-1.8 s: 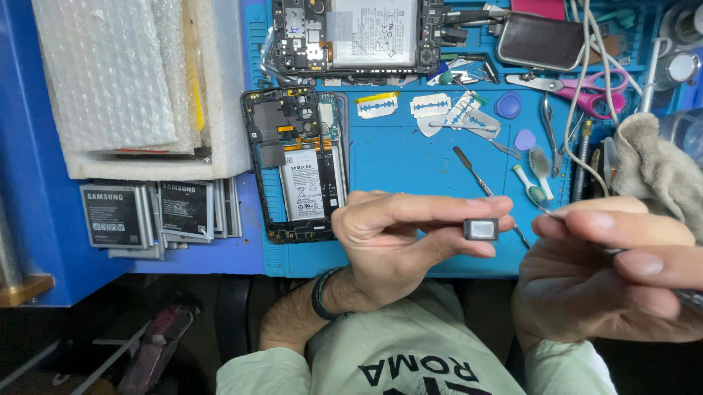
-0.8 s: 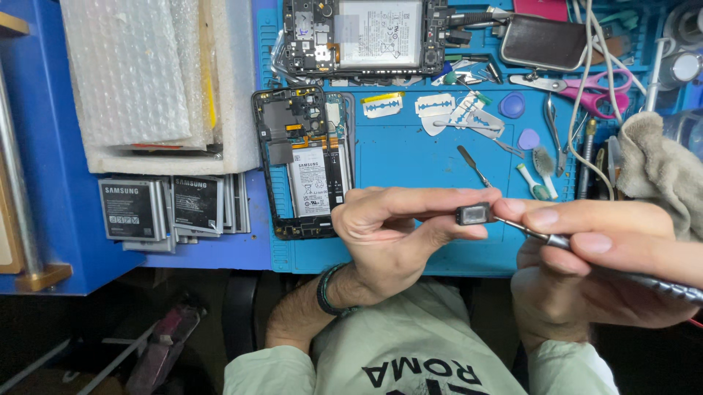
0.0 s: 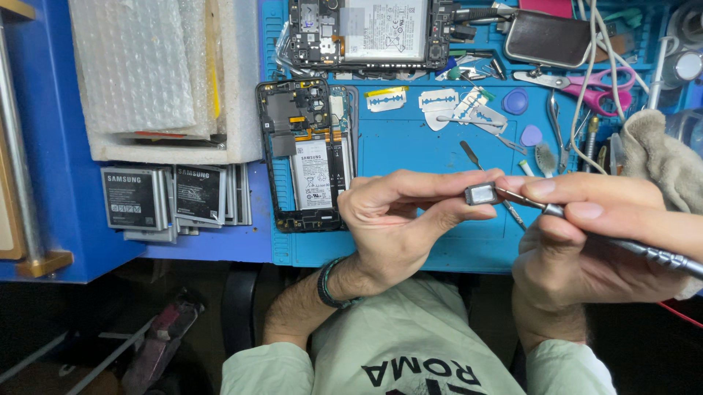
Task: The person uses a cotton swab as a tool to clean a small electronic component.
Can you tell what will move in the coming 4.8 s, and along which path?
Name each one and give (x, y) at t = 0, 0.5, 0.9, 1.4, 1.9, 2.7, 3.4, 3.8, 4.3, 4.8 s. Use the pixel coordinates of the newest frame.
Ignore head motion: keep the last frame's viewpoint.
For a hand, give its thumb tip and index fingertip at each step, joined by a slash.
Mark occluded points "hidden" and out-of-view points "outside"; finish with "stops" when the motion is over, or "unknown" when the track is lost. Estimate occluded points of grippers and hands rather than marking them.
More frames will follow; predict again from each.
metal precision screwdriver: (610, 236) (603, 239) (599, 236) (598, 237) (599, 237) (597, 241) stops
right hand: (560, 191)/(553, 210) (556, 194)/(552, 224) (549, 197)/(550, 219) (544, 206)/(553, 220) (542, 203)/(558, 218) (541, 201)/(552, 220) (537, 195)/(549, 222) (537, 196)/(553, 219) (535, 199)/(559, 217) (528, 209)/(559, 217)

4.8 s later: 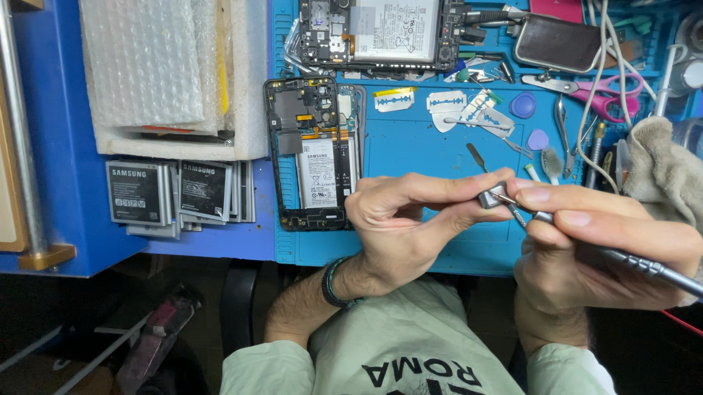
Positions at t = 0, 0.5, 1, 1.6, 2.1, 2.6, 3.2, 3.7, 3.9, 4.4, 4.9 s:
small black and silver phone speaker: (492, 196) (493, 197) (494, 196) (486, 194) (480, 211) (525, 249) (498, 211) (496, 205) stops
metal precision screwdriver: (610, 251) (612, 250) (613, 236) (667, 212) (693, 236) outside (626, 262) (613, 254) (611, 256) (602, 253) (612, 257)
left hand: (494, 210)/(488, 190) (494, 211)/(489, 190) (493, 211)/(488, 190) (476, 206)/(476, 186) (492, 217)/(473, 198) (533, 262)/(535, 233) (499, 220)/(504, 200) (496, 211)/(501, 195) (497, 210)/(501, 195) (496, 210)/(499, 210) (495, 213)/(498, 197)
right hand: (542, 213)/(572, 222) (543, 212)/(575, 219) (573, 199)/(579, 219) (647, 220)/(637, 199) (682, 191)/(692, 197) outside/(692, 189) (587, 239)/(629, 245) (563, 230)/(577, 236) (559, 229)/(563, 244) (557, 228)/(594, 236) (550, 223)/(568, 236)

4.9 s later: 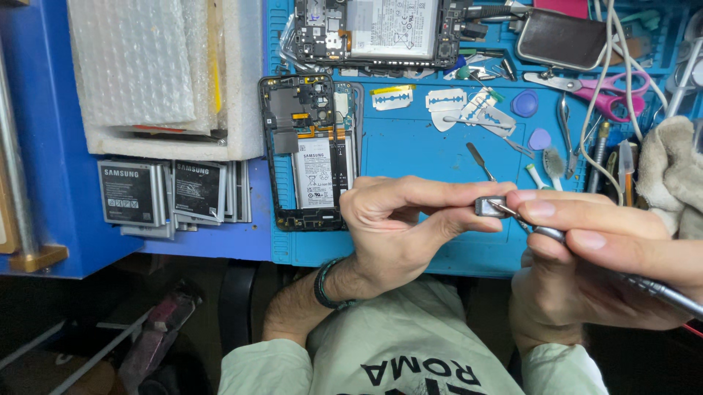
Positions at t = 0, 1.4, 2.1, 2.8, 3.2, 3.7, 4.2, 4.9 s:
small black and silver phone speaker: (490, 206) (489, 206) (489, 207) (497, 214) (491, 212) (480, 222) (513, 252) (481, 226)
metal precision screwdriver: (610, 263) (609, 268) (610, 267) (636, 237) (682, 232) (701, 239) outside (637, 270)
left hand: (489, 218)/(492, 201) (486, 216)/(489, 199) (483, 218)/(484, 209) (495, 227)/(491, 211) (483, 227)/(482, 205) (487, 224)/(474, 209) (515, 267)/(518, 241) (466, 231)/(484, 205)
right hand: (546, 227)/(565, 241) (538, 217)/(559, 242) (651, 265)/(553, 232) (606, 232)/(622, 212) (667, 239)/(661, 213) (687, 195)/(692, 204) outside (607, 262)/(580, 228)

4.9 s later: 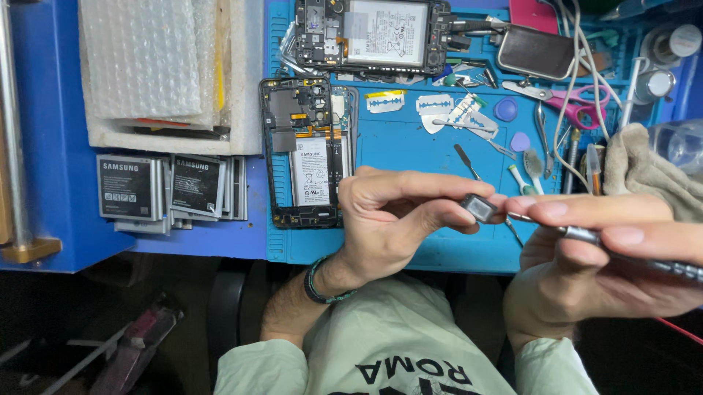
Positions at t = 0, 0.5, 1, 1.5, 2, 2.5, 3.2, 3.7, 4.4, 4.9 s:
small black and silver phone speaker: (478, 207) (463, 204) (473, 200) stops
metal precision screwdriver: (615, 247) (585, 271) (583, 245) (579, 252) stops
left hand: (465, 211)/(480, 189) (454, 204)/(472, 185) (458, 198)/(474, 186) stops
right hand: (589, 238)/(564, 215) (574, 255)/(513, 230) (548, 218)/(550, 226) (534, 251)/(517, 214) (523, 232)/(507, 201) (519, 217)/(512, 196) (524, 206)/(516, 208) (531, 237)/(503, 203) (520, 206)/(518, 215) (526, 214)/(516, 223)

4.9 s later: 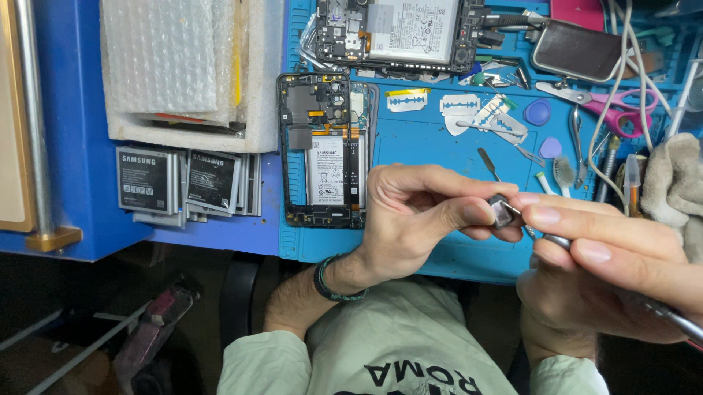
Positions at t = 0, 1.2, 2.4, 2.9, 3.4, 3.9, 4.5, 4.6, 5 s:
small black and silver phone speaker: (501, 211) (500, 210) (461, 200) (503, 224) (501, 221) (499, 222) (498, 201) stops
metal precision screwdriver: (610, 275) (613, 271) (701, 261) outside outside (632, 259) (619, 241) stops
left hand: (486, 211)/(501, 194) (487, 211)/(502, 193) (450, 194)/(463, 179) (488, 220)/(507, 200) (485, 214)/(507, 204) (486, 220)/(504, 203) (483, 193)/(501, 189) (483, 191)/(497, 190) (483, 191)/(503, 188)
right hand: (555, 231)/(543, 238) (557, 230)/(533, 215) (693, 222)/(693, 228) outside outside (601, 244)/(620, 244) (573, 212)/(579, 220) (572, 210)/(578, 220) (568, 204)/(577, 217)

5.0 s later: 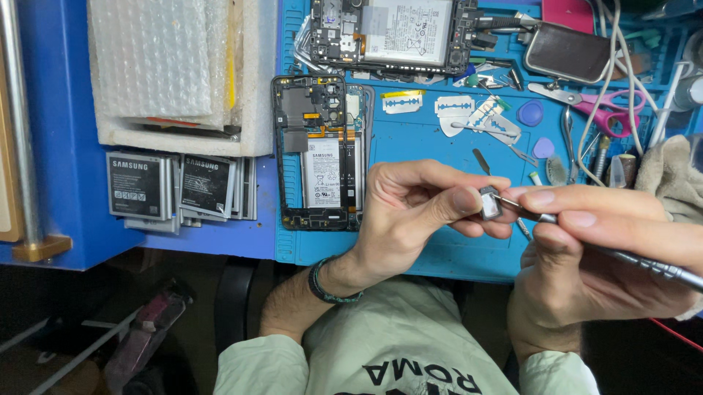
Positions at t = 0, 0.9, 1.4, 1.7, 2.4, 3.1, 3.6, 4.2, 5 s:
small black and silver phone speaker: (489, 203) (488, 203) (488, 204) (489, 205) (484, 205) (451, 195) (496, 203) (491, 208) (494, 212)
metal precision screwdriver: (604, 246) (600, 246) (598, 247) (597, 247) outside (702, 253) outside (621, 249) (601, 243)
left hand: (473, 196)/(493, 192) (474, 196)/(490, 193) (473, 198)/(490, 192) (473, 198)/(489, 193) (469, 197)/(489, 188) (440, 184)/(452, 180) (481, 196)/(499, 187) (476, 203)/(497, 191) (481, 207)/(496, 200)
right hand: (557, 209)/(566, 220) (551, 218)/(562, 223) (551, 219)/(559, 224) (548, 221)/(561, 226) outside (684, 218)/(693, 223) outside (586, 243)/(624, 232) (575, 243)/(600, 233)

